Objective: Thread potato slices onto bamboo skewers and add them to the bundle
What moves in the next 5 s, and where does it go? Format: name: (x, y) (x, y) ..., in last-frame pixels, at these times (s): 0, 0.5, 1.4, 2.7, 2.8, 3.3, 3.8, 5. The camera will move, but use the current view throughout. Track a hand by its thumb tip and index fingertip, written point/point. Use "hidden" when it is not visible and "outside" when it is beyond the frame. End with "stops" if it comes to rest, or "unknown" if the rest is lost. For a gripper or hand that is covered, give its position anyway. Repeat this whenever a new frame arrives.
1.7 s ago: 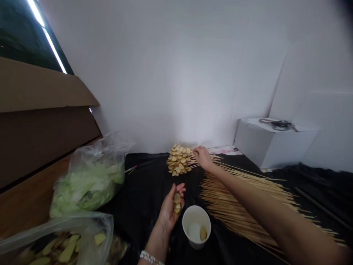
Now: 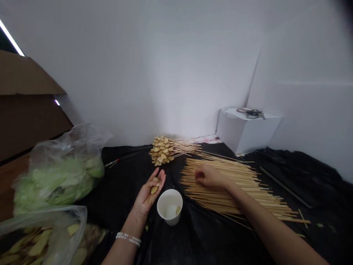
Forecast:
single potato slice: hidden hidden (159, 175) (164, 176) (164, 177) (166, 177) (167, 177) (168, 179)
handful of potato slices: (155, 185) (156, 185) (156, 190) (158, 193) (158, 193) (159, 195) (158, 195) hidden
left hand: (159, 184)/(157, 169) (157, 178)/(159, 170) (159, 176)/(160, 170) (163, 178)/(164, 172) (164, 178)/(165, 173) (166, 178)/(166, 174) (166, 177)/(166, 174) (170, 178)/(168, 176)
right hand: (198, 179)/(197, 180) (201, 177)/(199, 180) (196, 177)/(195, 177) (188, 183)/(178, 177) (187, 184)/(176, 177) (186, 186)/(176, 178) (187, 185)/(177, 178) (187, 187)/(178, 180)

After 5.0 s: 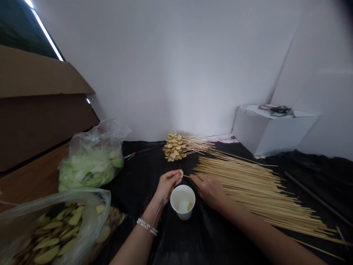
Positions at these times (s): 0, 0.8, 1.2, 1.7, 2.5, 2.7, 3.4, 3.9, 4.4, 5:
right hand: (199, 183)/(190, 176) (201, 181)/(197, 182) stops

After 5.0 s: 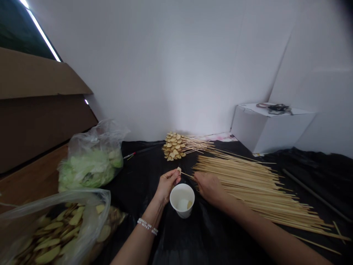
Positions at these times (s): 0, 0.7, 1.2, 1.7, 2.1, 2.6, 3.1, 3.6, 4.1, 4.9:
single potato slice: (179, 170) (175, 168) (177, 169) (178, 170) (180, 171) (183, 171) (184, 173) (184, 173) (185, 173) (188, 172)
left hand: (181, 173)/(180, 171) (177, 170)/(176, 169) (179, 170)/(177, 170) (180, 171)/(179, 171) (182, 172)/(181, 172) (185, 174)/(185, 176) (185, 174)/(185, 176) (185, 175)/(187, 176) (187, 176)/(188, 179) (179, 180)/(179, 167)

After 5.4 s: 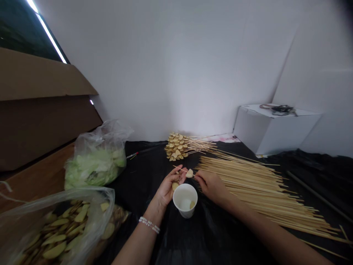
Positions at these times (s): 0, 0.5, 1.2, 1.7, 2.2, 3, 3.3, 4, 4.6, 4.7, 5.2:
left hand: (181, 178)/(181, 166) (177, 172)/(178, 167) (179, 172)/(179, 168) (179, 172)/(179, 168) (179, 173)/(179, 168) (181, 178)/(181, 169) (182, 178)/(181, 169) (182, 176)/(182, 169) (179, 173)/(180, 167) (176, 171)/(177, 166) (174, 170)/(175, 165)
right hand: (196, 176)/(197, 182) (195, 179)/(196, 185) (194, 180)/(195, 185) (195, 179)/(196, 185) (195, 179)/(196, 185) (194, 183)/(196, 188) (193, 183)/(196, 189) (194, 183)/(197, 189) (197, 178)/(196, 181) stops

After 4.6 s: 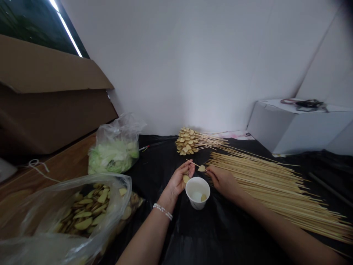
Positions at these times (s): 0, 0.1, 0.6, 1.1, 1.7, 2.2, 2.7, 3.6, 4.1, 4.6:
left hand: (190, 166)/(191, 160) (187, 164)/(188, 160) (185, 163)/(185, 158) stops

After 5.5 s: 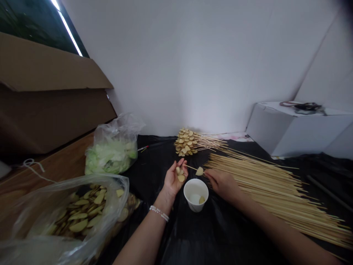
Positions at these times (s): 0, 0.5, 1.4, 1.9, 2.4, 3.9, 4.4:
bamboo skewer: (204, 172) (202, 175) (199, 180) (202, 176) (202, 176) (204, 174) (202, 176)
left hand: (177, 161)/(182, 158) (172, 161)/(180, 156) (166, 162)/(174, 156) (175, 163)/(180, 157) (174, 162)/(180, 157) (179, 164)/(184, 159) (176, 163)/(182, 159)
right hand: (207, 175)/(204, 177) (209, 179)/(206, 179) (205, 183)/(203, 183) (207, 180)/(205, 180) stops

